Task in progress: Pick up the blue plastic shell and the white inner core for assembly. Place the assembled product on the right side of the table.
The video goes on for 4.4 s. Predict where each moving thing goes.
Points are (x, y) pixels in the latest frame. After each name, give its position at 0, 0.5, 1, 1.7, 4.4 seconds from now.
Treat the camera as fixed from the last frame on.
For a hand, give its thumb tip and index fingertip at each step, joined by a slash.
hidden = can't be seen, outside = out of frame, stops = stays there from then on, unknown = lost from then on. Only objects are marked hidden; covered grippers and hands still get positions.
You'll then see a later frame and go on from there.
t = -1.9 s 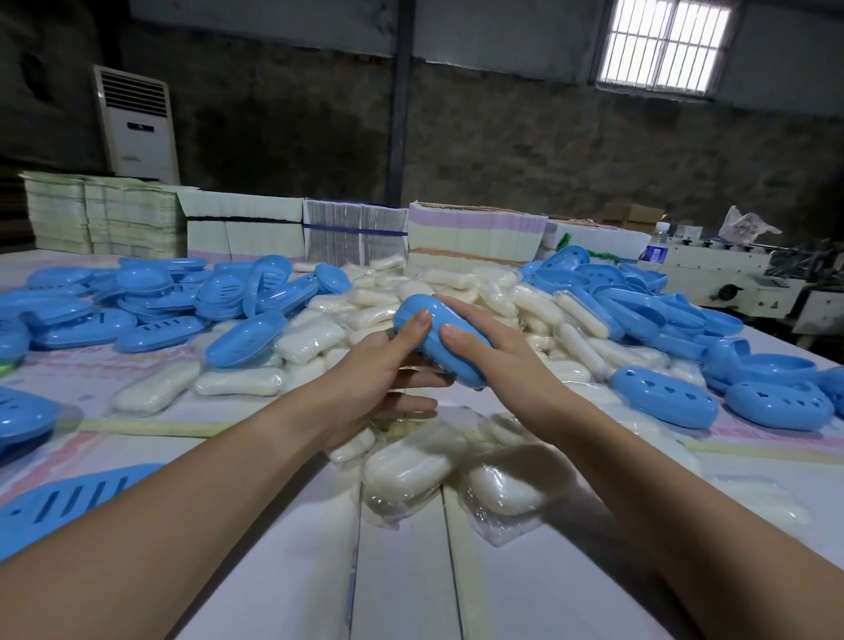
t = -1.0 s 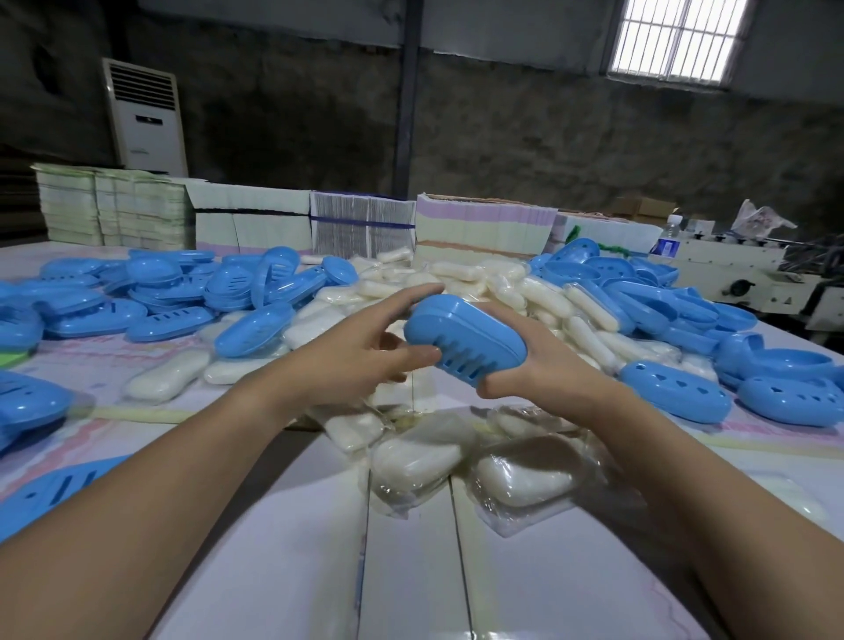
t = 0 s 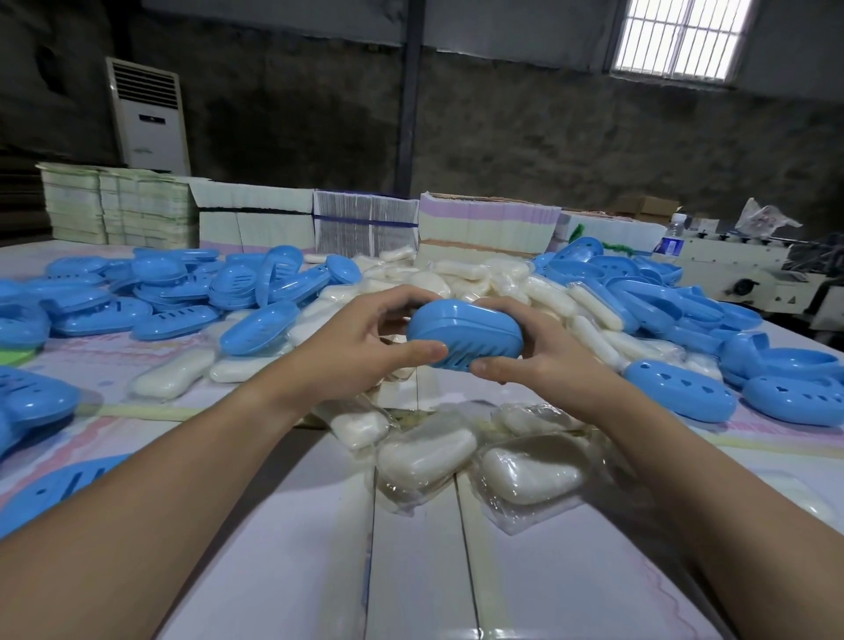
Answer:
assembled blue soap case: (464, 335) (458, 309) (448, 318) (448, 316) outside
left hand: (445, 346)/(452, 309) (442, 292)/(422, 283) (430, 296)/(421, 282) (434, 294)/(422, 280) (423, 321)/(442, 344)
right hand: (467, 365)/(460, 314) (446, 335)/(460, 279) (455, 299)/(446, 267) (447, 303)/(439, 269) (600, 328)/(587, 329)

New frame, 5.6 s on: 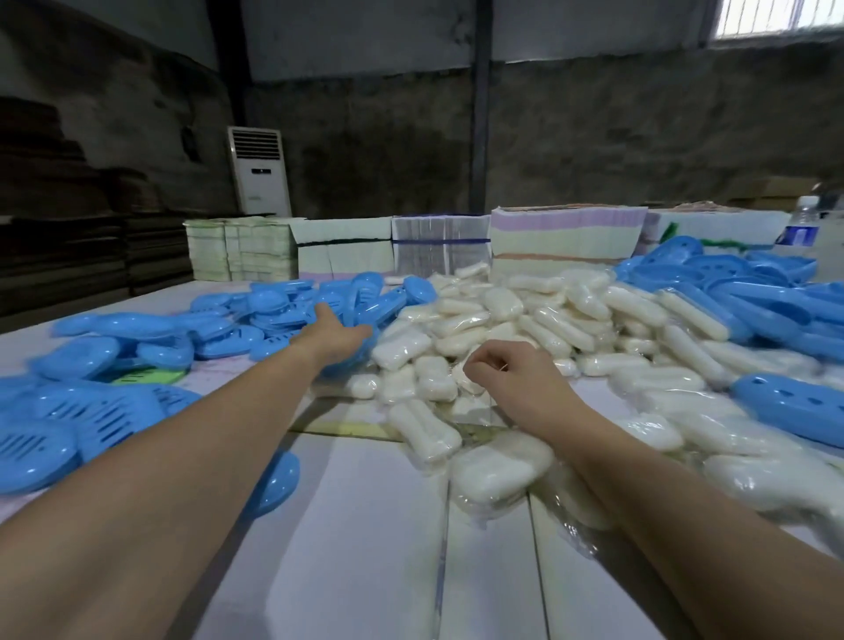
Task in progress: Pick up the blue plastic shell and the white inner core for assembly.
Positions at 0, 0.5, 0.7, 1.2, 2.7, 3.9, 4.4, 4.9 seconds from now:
blue slotted soap case base: (348, 354) (367, 313) (440, 332) (456, 342) (487, 343) (480, 361) (490, 367) (504, 360)
wrapped white soap bar: hidden hidden hidden hidden hidden (483, 343) (494, 352) (510, 349)
left hand: (366, 324)/(321, 309) (364, 305)/(364, 305) (430, 312)/(445, 317) (438, 377)/(439, 333) (505, 369)/(489, 335) (507, 387)/(468, 323) (497, 344)/(486, 323) (524, 374)/(499, 330)
right hand: (470, 368)/(467, 380) (476, 361)/(469, 369) (493, 348)/(483, 353) (508, 331)/(499, 335) (555, 341)/(571, 323) (500, 309)/(500, 302) (501, 311)/(507, 324) (517, 315)/(511, 332)

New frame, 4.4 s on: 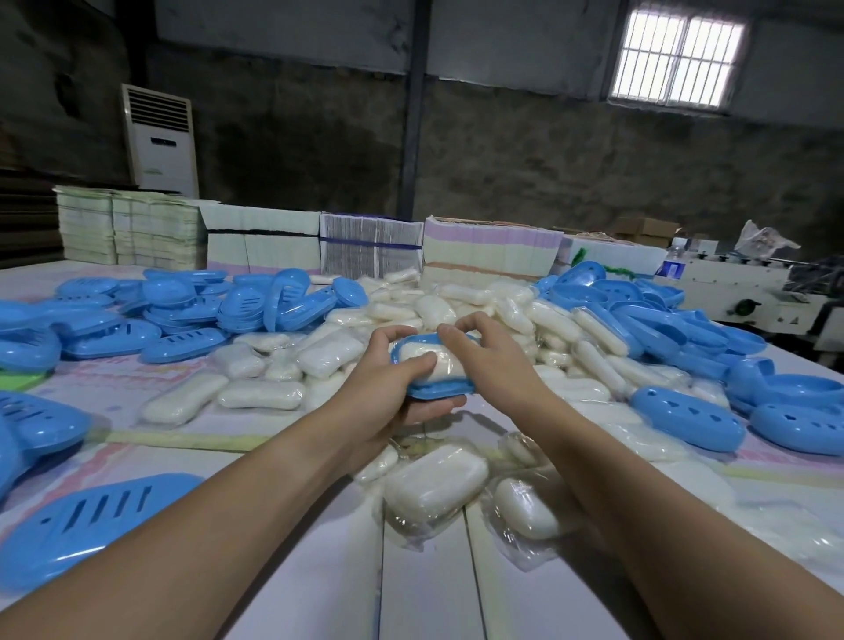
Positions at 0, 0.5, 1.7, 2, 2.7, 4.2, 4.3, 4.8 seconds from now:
blue slotted soap case base: (433, 379) (447, 372) (459, 377) (467, 377) (464, 379) (446, 365) (446, 362) (449, 372)
wrapped white soap bar: (433, 362) (449, 360) (463, 365) (471, 367) (468, 369) (434, 348) (434, 344) hidden
blue perforated soap case lid: (748, 380) (748, 380) (748, 380) (748, 380) (740, 350) (464, 336) (462, 335) (459, 354)
left hand: (437, 354)/(426, 332) (463, 386)/(439, 339) (467, 415)/(457, 355) (465, 415)/(454, 355) (454, 405)/(458, 355) (467, 374)/(451, 355) (467, 375)/(452, 353) (468, 379)/(466, 367)
right hand: (442, 320)/(446, 334) (456, 326)/(449, 342) (758, 426)/(773, 414) (755, 409)/(776, 397) (733, 346)/(743, 346) (468, 336)/(454, 321) (470, 334)/(453, 321) (460, 344)/(448, 329)

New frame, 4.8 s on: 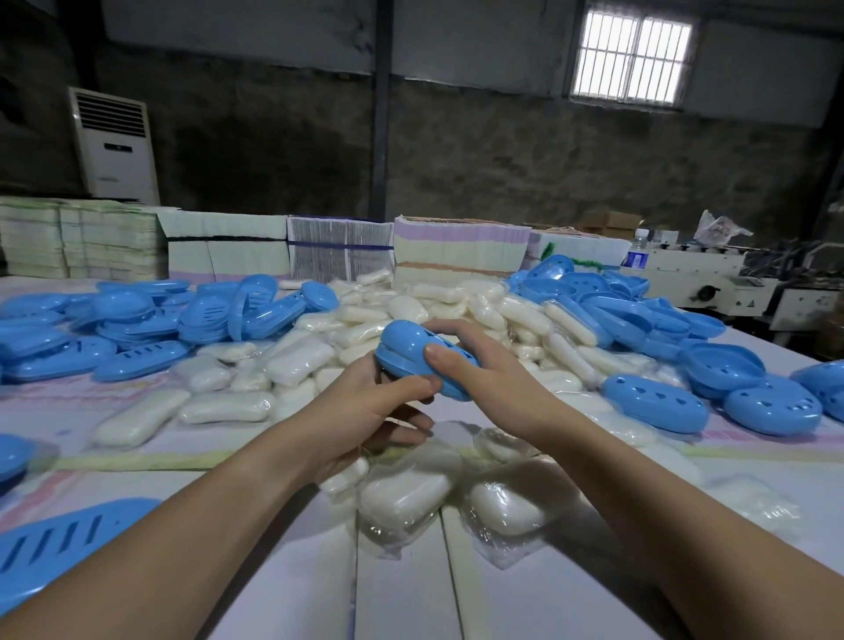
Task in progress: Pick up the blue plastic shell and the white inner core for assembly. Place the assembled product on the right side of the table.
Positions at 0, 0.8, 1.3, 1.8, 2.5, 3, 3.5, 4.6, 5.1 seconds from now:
blue slotted soap case base: (419, 372) (419, 380) (417, 373) (513, 328) hidden hidden outside hidden hidden
blue perforated soap case lid: (429, 354) (424, 366) (421, 362) (516, 317) hidden hidden outside hidden hidden
blue slotted soap case base: (141, 360) (141, 360) (141, 360) (141, 360) (141, 360) (141, 360) (141, 360) (141, 360) (130, 333)
left hand: (439, 378)/(437, 366) (441, 382)/(429, 360) (414, 339)/(426, 359) (415, 333)/(423, 337) unknown
right hand: (428, 343)/(417, 329) (420, 355)/(402, 334) (415, 412)/(402, 331) (506, 327)/(506, 284) unknown

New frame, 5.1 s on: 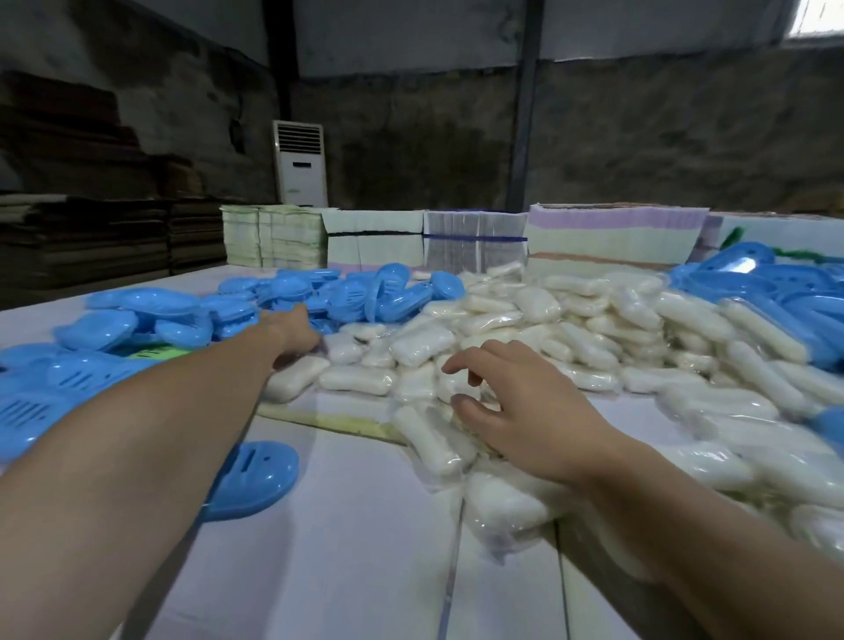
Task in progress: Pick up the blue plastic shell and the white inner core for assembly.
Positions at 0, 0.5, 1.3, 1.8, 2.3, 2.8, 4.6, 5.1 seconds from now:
blue slotted soap case base: (287, 305) (285, 289) (476, 320) (479, 339) (488, 340) (470, 332) (527, 359) (523, 361)
wrapped white soap bar: hidden hidden hidden hidden (581, 337) (485, 323) (518, 344) (512, 349)
left hand: (319, 343)/(298, 315) (315, 302)/(270, 299) (513, 348)/(481, 300) (528, 378)/(500, 324) (531, 377)/(498, 325) (510, 342)/(507, 329) (518, 373)/(516, 343) (512, 386)/(513, 350)
right hand: (452, 392)/(437, 363) (456, 392)/(441, 366) (557, 350)/(544, 338) (577, 356)/(574, 342) (614, 319)/(593, 326) (528, 329)/(497, 316) outside outside

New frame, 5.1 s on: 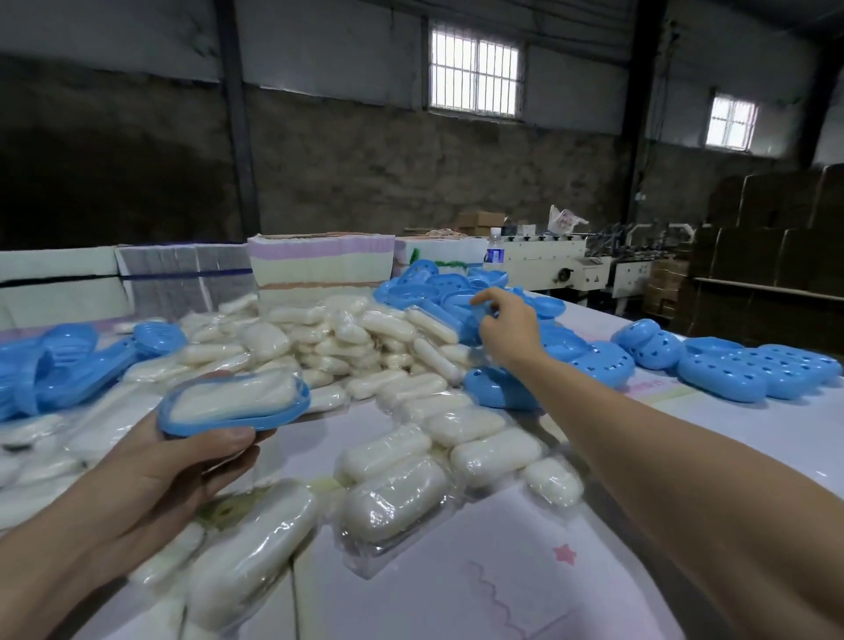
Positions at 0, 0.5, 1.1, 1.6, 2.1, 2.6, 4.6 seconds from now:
blue slotted soap case base: (235, 413) (222, 413) (232, 411) (218, 411) (228, 413) (226, 415) hidden
blue perforated soap case lid: (480, 321) (208, 355) (173, 397) (164, 396) (172, 412) (179, 403) hidden
left hand: (240, 436)/(239, 397) (260, 450)/(237, 371) (253, 427)/(250, 388) (237, 415)/(243, 383) (257, 425)/(258, 394) (257, 425)/(261, 397) unknown
right hand: (493, 321)/(470, 302) (285, 339)/(287, 323) (268, 360)/(245, 347) (242, 377)/(244, 357) (236, 396)/(228, 368) (228, 393)/(221, 357) unknown

